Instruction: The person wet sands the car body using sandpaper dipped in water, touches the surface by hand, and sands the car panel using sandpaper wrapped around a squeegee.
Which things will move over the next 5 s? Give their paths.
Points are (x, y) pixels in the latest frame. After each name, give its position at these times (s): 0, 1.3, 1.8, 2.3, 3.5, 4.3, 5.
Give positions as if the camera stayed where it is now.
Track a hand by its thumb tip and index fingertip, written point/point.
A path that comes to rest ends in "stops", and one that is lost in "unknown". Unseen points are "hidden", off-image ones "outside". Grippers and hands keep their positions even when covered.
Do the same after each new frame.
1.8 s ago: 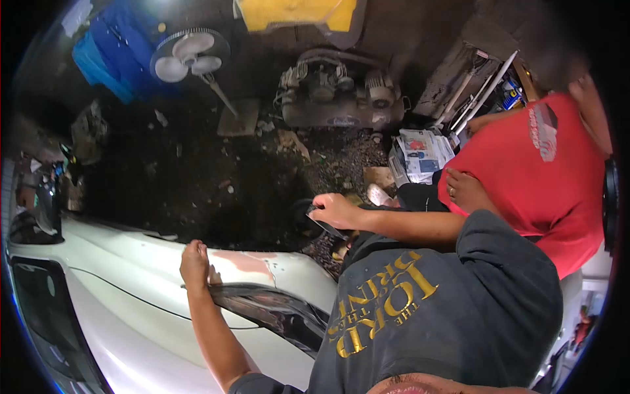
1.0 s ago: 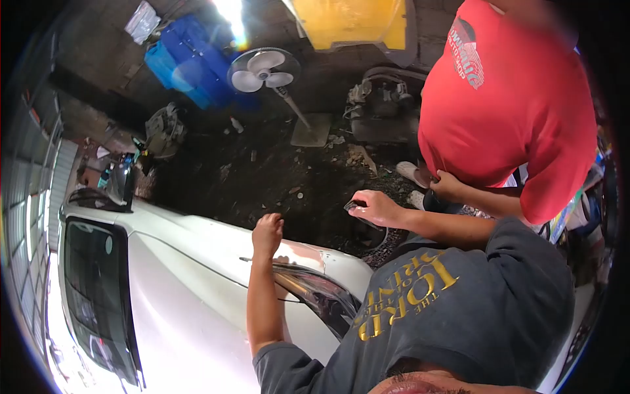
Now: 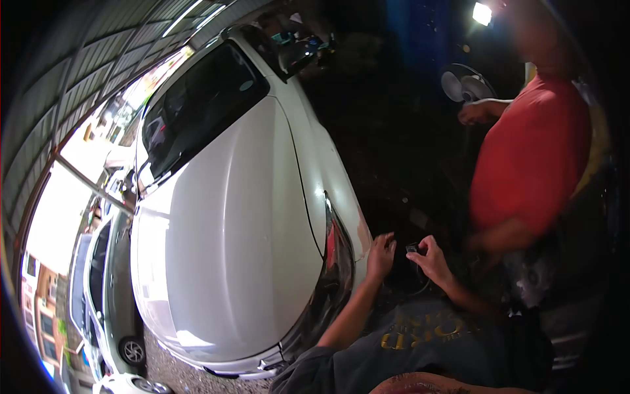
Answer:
dark folded sandpaper: (413, 249) (460, 241) (445, 241) (449, 238) (443, 251) (449, 225) (469, 226)
left hand: (395, 242)/(393, 235) (460, 254)/(451, 250) (448, 254)/(432, 247) (445, 254)/(433, 246) (446, 257)/(435, 252) (447, 237)/(437, 225) (463, 233)/(462, 233)
right hand: (410, 255)/(422, 246) (462, 229)/(465, 232) (453, 227)/(454, 230) (455, 232)/(453, 232) (479, 191)/(472, 189) (476, 231)/(473, 222) (475, 223)/(471, 224)

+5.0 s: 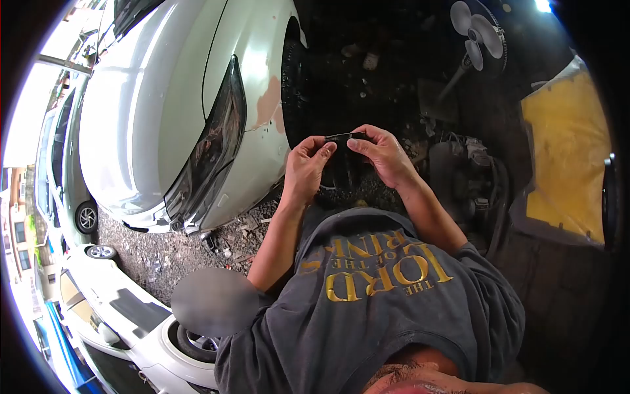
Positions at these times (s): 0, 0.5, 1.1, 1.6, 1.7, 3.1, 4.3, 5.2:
dark folded sandpaper: (344, 139) (336, 148) (253, 206) (254, 199) (264, 178) (310, 138) (359, 138) (352, 129)
left hand: (333, 144)/(334, 144) (329, 153)/(324, 149) (261, 216)/(250, 213) (260, 208)/(251, 206) (273, 191)/(261, 187) (313, 154)/(311, 151) (352, 149)/(351, 149) (341, 143)/(341, 135)
right hand: (350, 140)/(347, 138) (340, 150)/(339, 149) (256, 199)/(256, 198) (259, 194)/(257, 193) (269, 177)/(269, 176) (311, 142)/(315, 130) (361, 142)/(362, 140) (350, 128)/(351, 125)

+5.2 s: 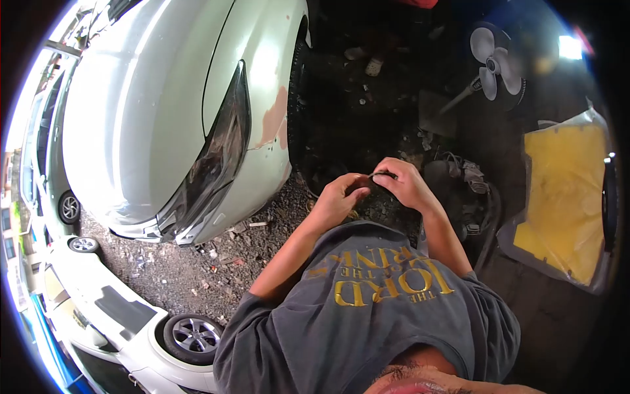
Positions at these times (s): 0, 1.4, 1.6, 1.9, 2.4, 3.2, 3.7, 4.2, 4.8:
dark folded sandpaper: (377, 176) hidden hidden (389, 153) (399, 153) hidden hidden hidden (276, 138)

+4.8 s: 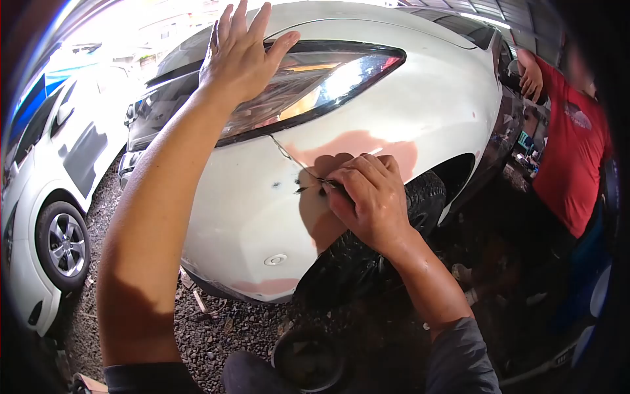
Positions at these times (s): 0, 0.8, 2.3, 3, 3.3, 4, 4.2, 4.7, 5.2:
dark folded sandpaper: (333, 184) (314, 178) (342, 193) (374, 201) (411, 217) (332, 188) (319, 182) (272, 135) (289, 155)
right hand: (336, 191)/(337, 179) (323, 188)/(326, 178) (341, 202)/(344, 188) (377, 211)/(378, 195) (410, 219)/(411, 209) (338, 196)/(337, 177) (328, 192)/(330, 179) (282, 148)/(290, 142) (293, 163)/(303, 158)

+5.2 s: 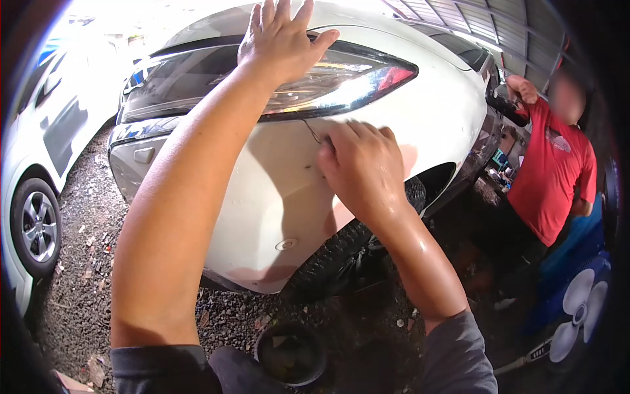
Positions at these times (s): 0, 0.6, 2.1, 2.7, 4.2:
dark folded sandpaper: (326, 142) (351, 172) (380, 203) (356, 184) hidden
left hand: (336, 30)/outside (335, 29)/outside (302, 41)/(315, 27) (334, 35)/(299, 6) (299, 53)/(305, 32)
right hand: (329, 150)/(338, 147) (351, 172)/(355, 167) (382, 205)/(388, 195) (357, 191)/(364, 175) (358, 191)/(362, 181)

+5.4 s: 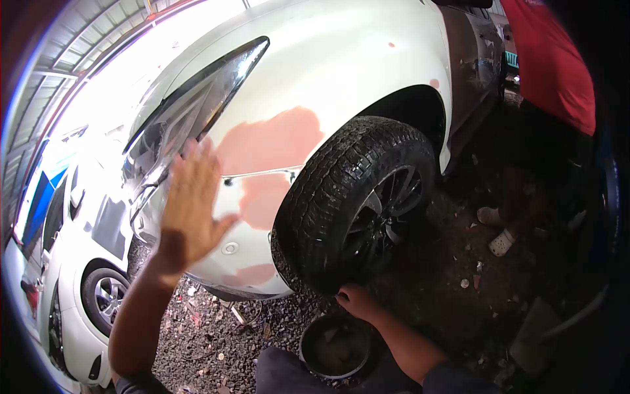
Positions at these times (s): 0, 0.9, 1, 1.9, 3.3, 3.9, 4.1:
left hand: (232, 212)/(211, 152) (345, 341)/(345, 339) (346, 352)/(346, 351) (232, 210)/(233, 170) (281, 158)/(282, 92) (301, 149)/(308, 87) (248, 172)/(240, 118)
right hand: (337, 298)/(341, 293) (353, 306)/(355, 300) (353, 312)/(357, 308) (333, 321)/(334, 319) (333, 324)/(330, 319) (337, 326)/(331, 320) (341, 322)/(339, 316)

